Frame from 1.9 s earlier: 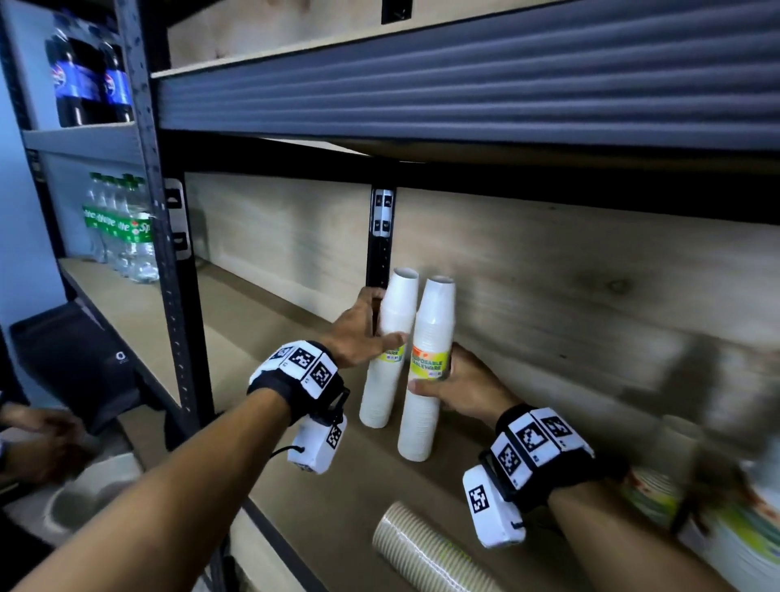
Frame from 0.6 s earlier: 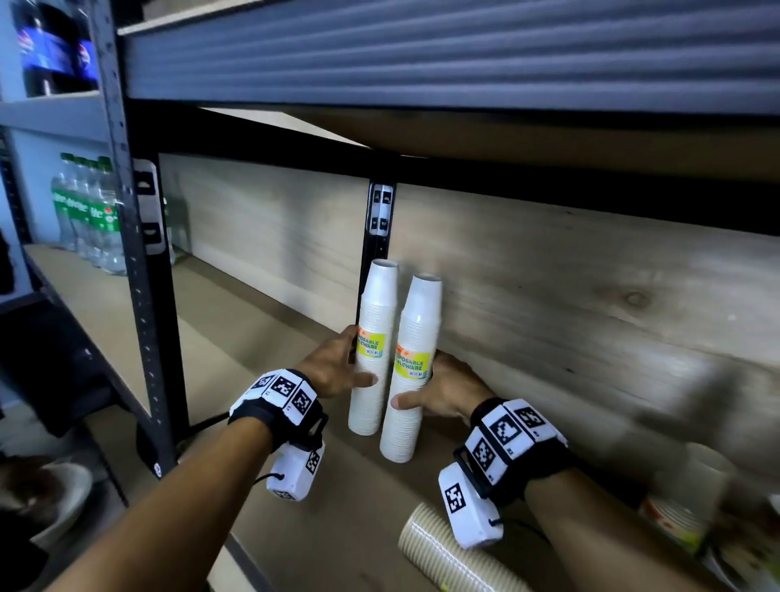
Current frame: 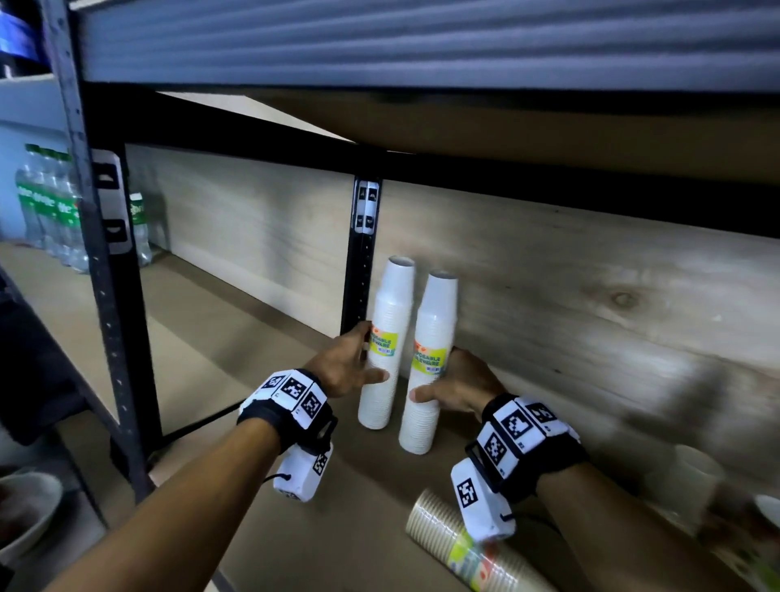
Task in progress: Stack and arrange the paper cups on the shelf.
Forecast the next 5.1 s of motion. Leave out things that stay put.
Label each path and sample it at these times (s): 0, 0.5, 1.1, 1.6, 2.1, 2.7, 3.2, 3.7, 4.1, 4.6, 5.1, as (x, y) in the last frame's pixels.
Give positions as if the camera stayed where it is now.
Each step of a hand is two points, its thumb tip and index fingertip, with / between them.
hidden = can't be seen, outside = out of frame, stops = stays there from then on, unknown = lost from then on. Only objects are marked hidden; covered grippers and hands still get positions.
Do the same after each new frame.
tall white cup stack: (386, 343) (409, 352) (460, 371) stops
tall white cup stack: (429, 363) (446, 367) (501, 386) (504, 389) (508, 393) (512, 400) stops
tall white cup stack: hidden hidden outside outside outside outside outside outside outside outside (517, 453)
tall white cup stack: hidden hidden hidden hidden outside outside outside outside outside outside (674, 542)
short tan cup stack: (473, 552) (473, 552) (473, 552) (473, 552) (473, 552) (477, 556) outside outside outside outside outside
left hand: (387, 375)/(383, 333) (413, 383)/(408, 340) (464, 398)/(458, 354) (466, 403)/(459, 362) (453, 418)/(423, 364) (438, 589)/(459, 517) outside outside outside outside/(761, 538) (544, 475)/(516, 403)
right hand: (406, 400)/(422, 370) (422, 404)/(431, 375) (480, 425)/(477, 392) (475, 431)/(479, 400) (478, 443)/(485, 417) outside/(548, 588) outside outside outside outside (646, 501)/(702, 477)

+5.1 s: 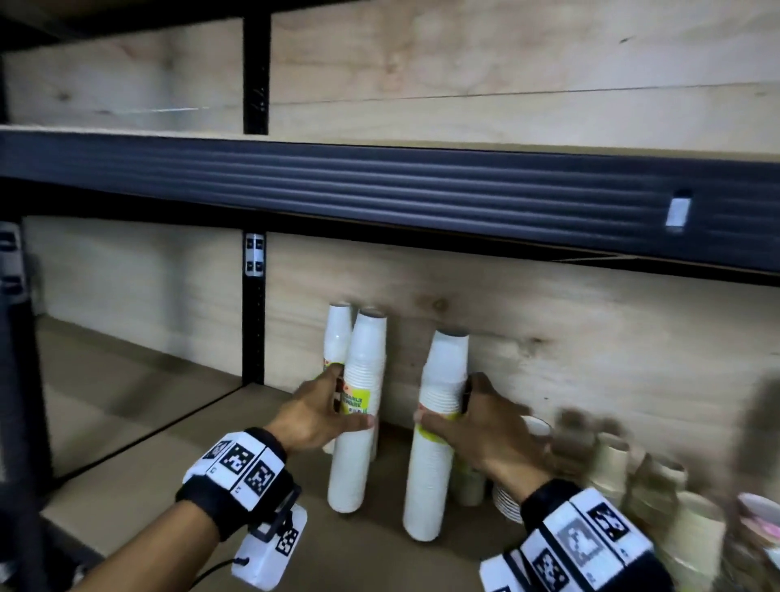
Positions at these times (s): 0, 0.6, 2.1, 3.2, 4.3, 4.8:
tall white cup stack: (357, 410) (312, 394) (318, 391) (340, 326) stops
tall white cup stack: (435, 433) (350, 404) (351, 401) (365, 399) stops
left hand: (374, 420)/(360, 379) (329, 406)/(314, 371) (327, 440)/(317, 400) (334, 442)/(316, 425) outside outside
right hand: (416, 411)/(449, 394) (335, 382)/(369, 370) (336, 435)/(363, 411) (361, 436)/(397, 415) outside outside

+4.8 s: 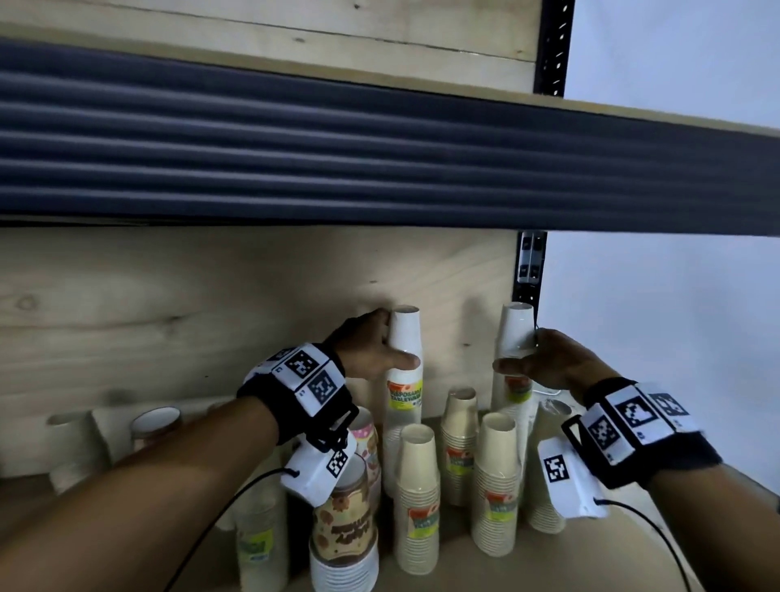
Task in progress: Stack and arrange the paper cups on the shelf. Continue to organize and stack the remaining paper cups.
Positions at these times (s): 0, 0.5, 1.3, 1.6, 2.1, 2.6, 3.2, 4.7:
tall white cup stack: (403, 393) (409, 314) (331, 318) (230, 329) outside outside outside outside
tall white cup stack: (514, 385) (558, 335) (506, 303) (408, 304) (162, 492) outside outside outside
left hand: (416, 364)/(396, 327) (412, 299)/(380, 268) (274, 284)/(274, 290) (135, 265)/(150, 276) outside outside outside outside
right hand: (493, 369)/(516, 363) (539, 329)/(561, 307) (513, 344)/(503, 273) (404, 348)/(407, 256) (48, 410)/(132, 315) outside outside outside

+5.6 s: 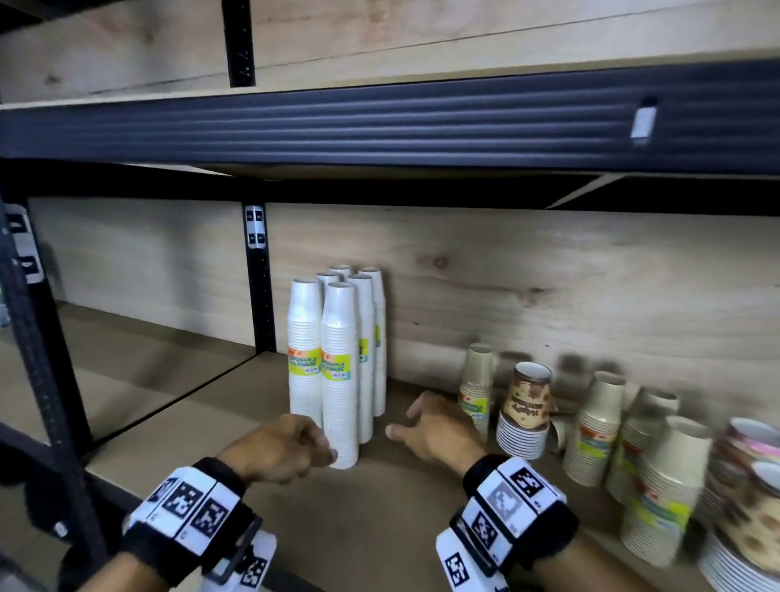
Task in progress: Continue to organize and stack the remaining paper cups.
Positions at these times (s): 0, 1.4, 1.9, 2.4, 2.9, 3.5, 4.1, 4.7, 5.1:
short tan cup stack: (594, 430) (491, 420) (470, 409) (473, 407) (476, 400) (481, 391) stops
short tan cup stack: (475, 391) (425, 397) (417, 398) (424, 398) (434, 382) stops
short tan cup stack: (639, 443) (639, 443) (639, 443) (639, 443) (639, 443) (643, 439) (543, 455) (394, 463) (394, 459)
brown patterned cup stack: (525, 410) (525, 410) (525, 410) (525, 410) (534, 415) (534, 420) (451, 449) (317, 459) (321, 467)
left hand: (337, 457)/(325, 454) (428, 361)/(427, 334) (417, 364)/(409, 343) (435, 354)/(416, 320) (568, 376)/(545, 337) (554, 387)/(535, 368) (468, 413)/(441, 383) (333, 423)/(312, 399) (348, 430)/(318, 386)
right hand: (387, 424)/(410, 411) (491, 376)/(488, 356) (462, 367)/(462, 349) (468, 376)/(473, 349) (618, 385)/(627, 362) (634, 400)/(635, 382) (527, 402)/(532, 372) (378, 414)/(387, 389) (376, 412)/(392, 391)

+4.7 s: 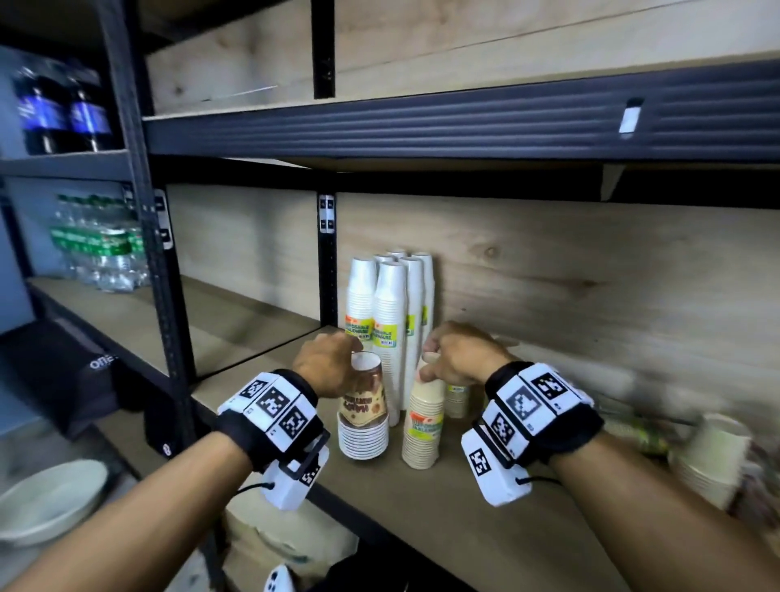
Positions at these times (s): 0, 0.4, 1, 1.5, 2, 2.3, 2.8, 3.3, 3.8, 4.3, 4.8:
short tan cup stack: (424, 415) (428, 411) (437, 380) stops
short tan cup stack: (636, 435) (636, 435) (647, 433) (654, 431) (640, 386) (630, 353) (666, 361) (682, 332) (697, 331) (645, 350) (590, 439)
short tan cup stack: (580, 381) (580, 381) (580, 381) (580, 381) (580, 381) (580, 381) (580, 381) (577, 386) (575, 391) (573, 395) (556, 409)
left hand: (377, 377)/(361, 358) (389, 386)/(368, 349) (531, 407)/(508, 384) (527, 417)/(506, 394) (551, 403)/(533, 388) (591, 350)/(568, 376) (630, 348)/(632, 330) (577, 411)/(573, 395) (588, 412)/(583, 399) (573, 367)/(574, 344) (563, 380)/(566, 353)
right hand: (415, 375)/(426, 357) (413, 373)/(430, 359) (562, 415)/(580, 403) (575, 430)/(589, 409) (613, 401)/(629, 387) (625, 353)/(649, 344) (631, 368)/(676, 346) (650, 324)/(685, 318) (664, 321)/(708, 314) (620, 349)/(669, 326) (571, 437)/(618, 407)

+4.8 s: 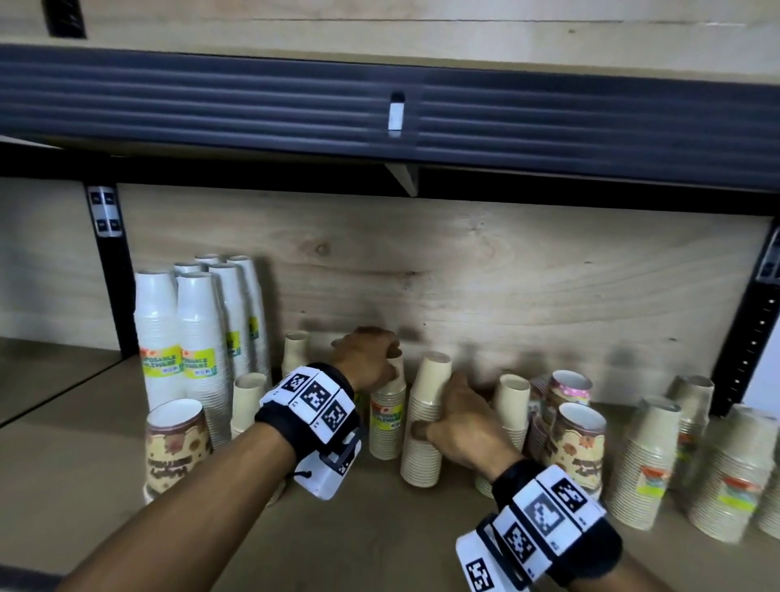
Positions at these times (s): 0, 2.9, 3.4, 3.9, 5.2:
short tan cup stack: (345, 375) (345, 375) (345, 375) (339, 391) (347, 383)
short tan cup stack: (249, 413) (249, 413) (249, 413) (233, 438) (271, 418)
short tan cup stack: (425, 420) (422, 448) stops
short tan cup stack: (386, 411) (385, 374) (371, 393) (371, 393) (377, 385)
right hand: (407, 427)/(443, 386) (387, 346)/(404, 332) (347, 341)/(358, 327) (344, 347)/(336, 342) (350, 343)/(357, 327)

